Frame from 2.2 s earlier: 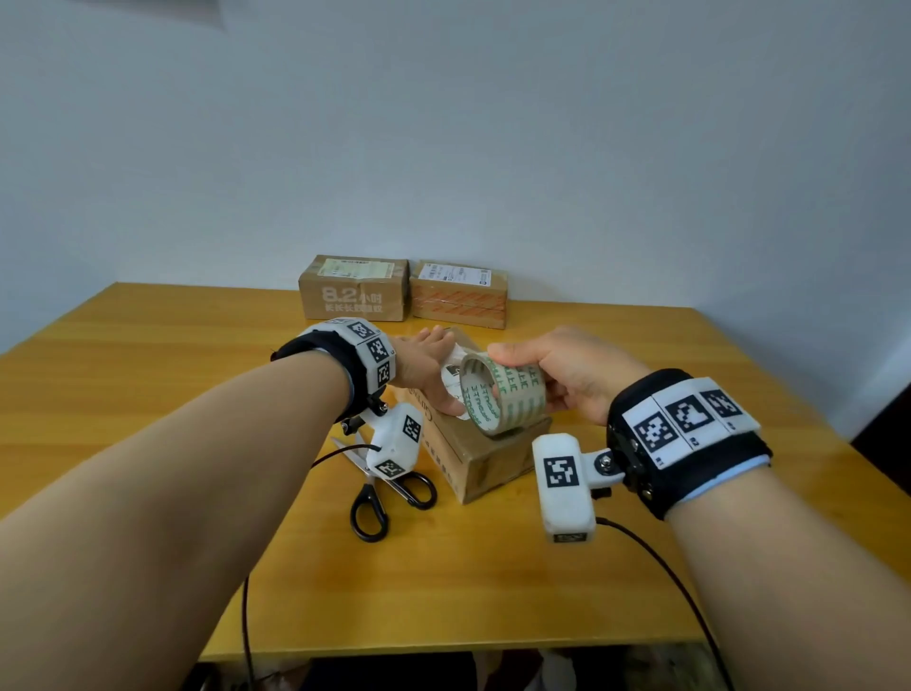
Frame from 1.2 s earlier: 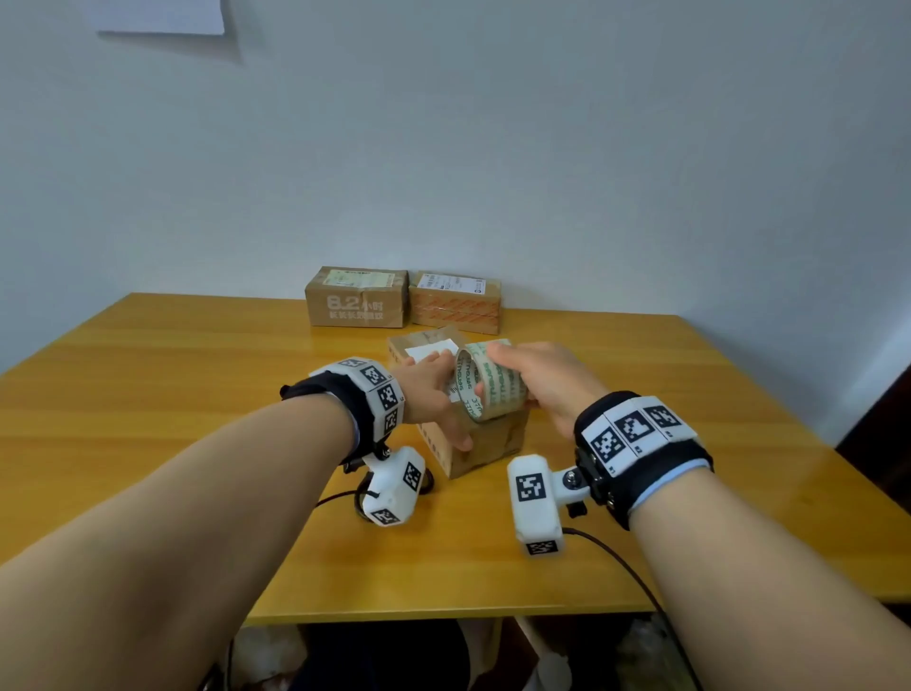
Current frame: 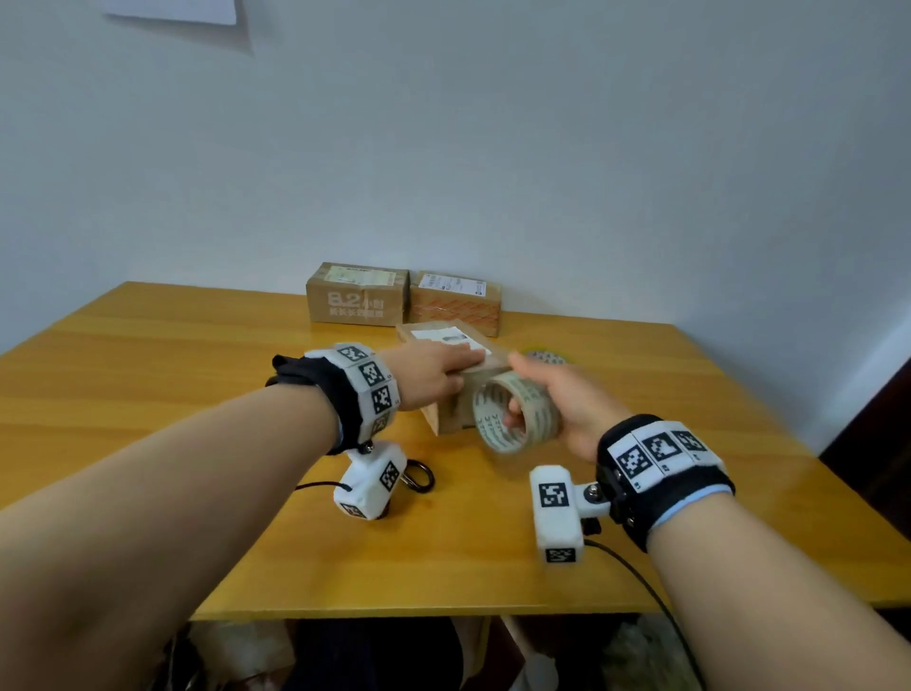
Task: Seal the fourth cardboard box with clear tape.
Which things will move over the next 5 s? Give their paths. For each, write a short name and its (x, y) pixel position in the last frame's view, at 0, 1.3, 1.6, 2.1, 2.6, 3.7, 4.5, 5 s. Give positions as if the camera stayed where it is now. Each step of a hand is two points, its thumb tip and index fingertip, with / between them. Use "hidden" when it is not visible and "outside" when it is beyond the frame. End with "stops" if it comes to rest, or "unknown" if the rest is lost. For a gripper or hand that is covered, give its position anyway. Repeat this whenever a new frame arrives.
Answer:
brown cardboard box with white shipping label: (455, 376) (458, 330) (449, 323) (453, 335) (474, 339) (472, 328) (465, 326) (501, 336)
clear tape roll with green-printed core: (514, 413) (508, 310) (501, 350) (486, 370) (478, 386) (460, 382) (436, 367) (451, 349)
left hand: (464, 378)/(486, 350) (480, 315)/(462, 240) (472, 302)/(454, 235) (476, 293)/(458, 253) (478, 314)/(494, 268) (486, 306)/(436, 276) (454, 311)/(422, 329) (461, 314)/(461, 319)
right hand: (505, 361)/(496, 389) (517, 254)/(517, 291) (503, 287)/(507, 329) (470, 304)/(509, 350) (461, 322)/(475, 366) (459, 317)/(462, 372) (443, 331)/(432, 363) (449, 423)/(449, 438)

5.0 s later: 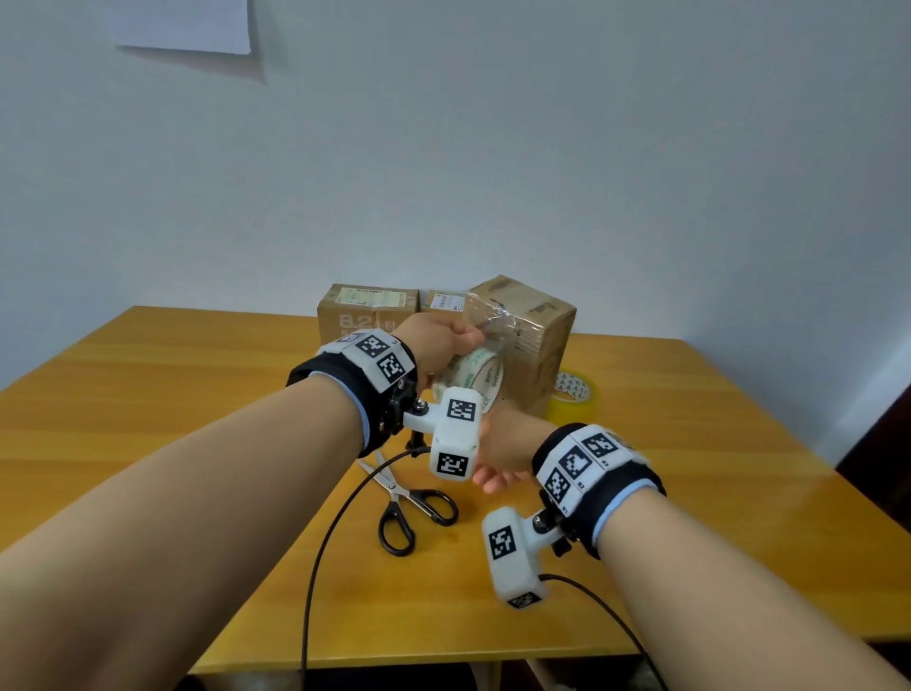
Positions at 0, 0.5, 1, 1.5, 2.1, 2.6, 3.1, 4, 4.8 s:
clear tape roll with green-printed core: (473, 376) (467, 371) (471, 371) (474, 368) (481, 363) (472, 369) (468, 370) (424, 387) (424, 396)
black-handled scissors: (401, 500) (401, 500) (414, 495) (496, 478) (575, 381) (547, 364) (526, 361) (509, 418) (459, 500)
left hand: (481, 341)/(482, 346) (482, 334)/(481, 334) (486, 335)/(485, 334) (483, 338)/(488, 334) (495, 337)/(483, 335) (502, 345)/(474, 349) (487, 343)/(465, 349) (442, 366)/(427, 363) (412, 383)/(434, 368)
right hand: (471, 452)/(472, 469) (423, 489)/(452, 483) (406, 502)/(445, 477) (504, 481)/(504, 471) (574, 407)/(583, 407) (536, 369)/(548, 380) (517, 368)/(521, 367) (509, 433)/(514, 415) (466, 426)/(464, 417)

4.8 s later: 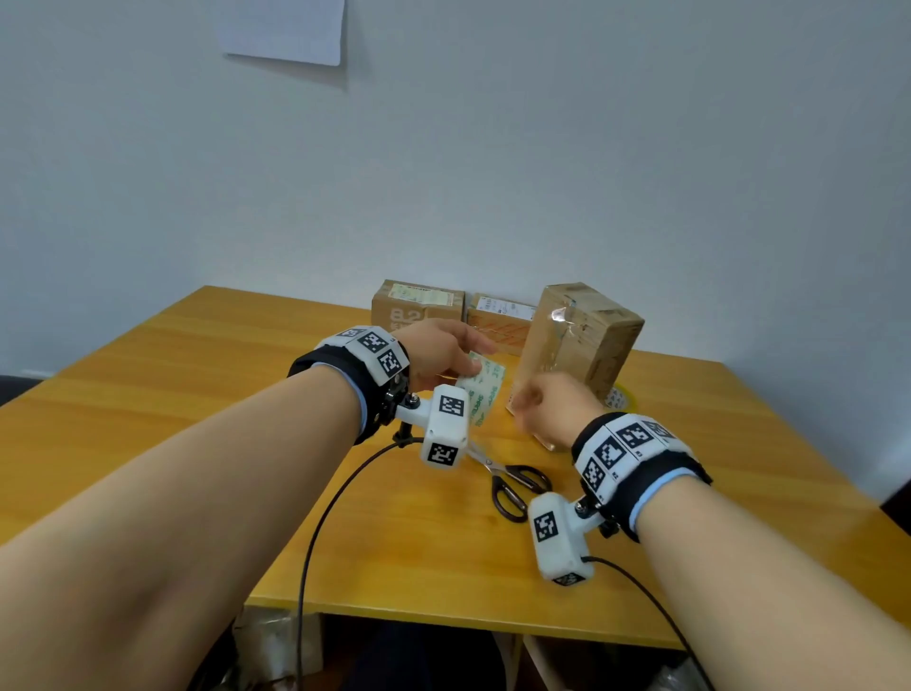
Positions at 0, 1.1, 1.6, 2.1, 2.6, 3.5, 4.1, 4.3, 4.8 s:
brown cardboard box with white shipping label: (575, 360) (575, 360) (575, 360) (565, 367) (535, 369) (507, 413) (491, 410) (475, 411) (473, 411)
clear tape roll with green-printed core: (478, 386) (410, 364) (355, 345) (301, 407) stops
left hand: (469, 373)/(492, 360) (399, 373)/(418, 325) (331, 339)/(334, 309) (498, 410)/(465, 331) (520, 403)/(487, 325) (494, 442)/(486, 352) (494, 440)/(471, 349) (470, 442)/(457, 351) (462, 441)/(460, 353)
right hand: (514, 418)/(512, 410) (425, 359)/(424, 366) (444, 334)/(451, 347) (586, 303)/(594, 285) (570, 338)/(565, 360) (543, 396)/(544, 409) (509, 363)/(537, 353) (474, 348)/(498, 340) (467, 346)/(487, 351)

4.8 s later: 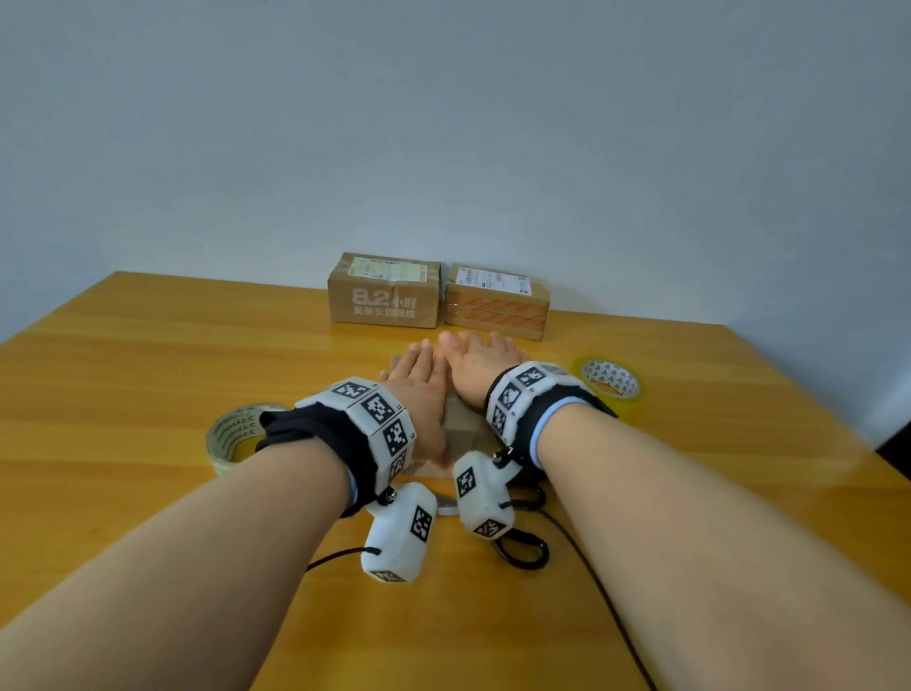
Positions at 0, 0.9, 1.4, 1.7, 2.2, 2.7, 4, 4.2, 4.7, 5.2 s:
brown cardboard box with white shipping label: (463, 417) (490, 419) (514, 385) (515, 368) (497, 372) (504, 365) (455, 408) (454, 417) (474, 424) (487, 389)
left hand: (452, 459)/(442, 347) (452, 464)/(460, 352) (509, 439)/(478, 298) (571, 394)/(455, 216) (535, 403)/(426, 235) (539, 397)/(426, 219) (437, 476)/(393, 330) (405, 461)/(378, 319) (446, 462)/(451, 352) (484, 450)/(475, 302)
right hand: (450, 336)/(474, 337) (551, 346)/(561, 368) (545, 266)/(539, 282) (525, 220)/(518, 258) (483, 240)/(492, 256) (535, 225)/(487, 288) (511, 349)/(524, 351) (536, 376)/(530, 359) (536, 349)/(535, 399) (530, 282)/(518, 320)

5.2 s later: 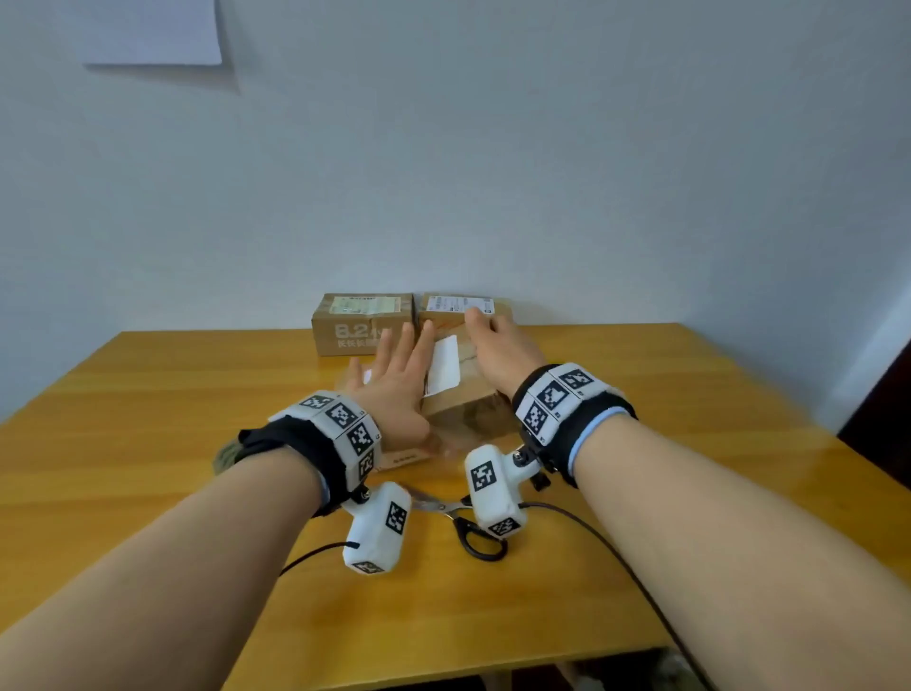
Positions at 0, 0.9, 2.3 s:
brown cardboard box with white shipping label: (448, 395) (444, 323) (405, 364)
left hand: (450, 447)/(431, 324) (483, 363)/(395, 208) (355, 383)/(346, 342)
right hand: (472, 302)/(471, 335) (520, 200)/(463, 224) (449, 356)/(450, 355)

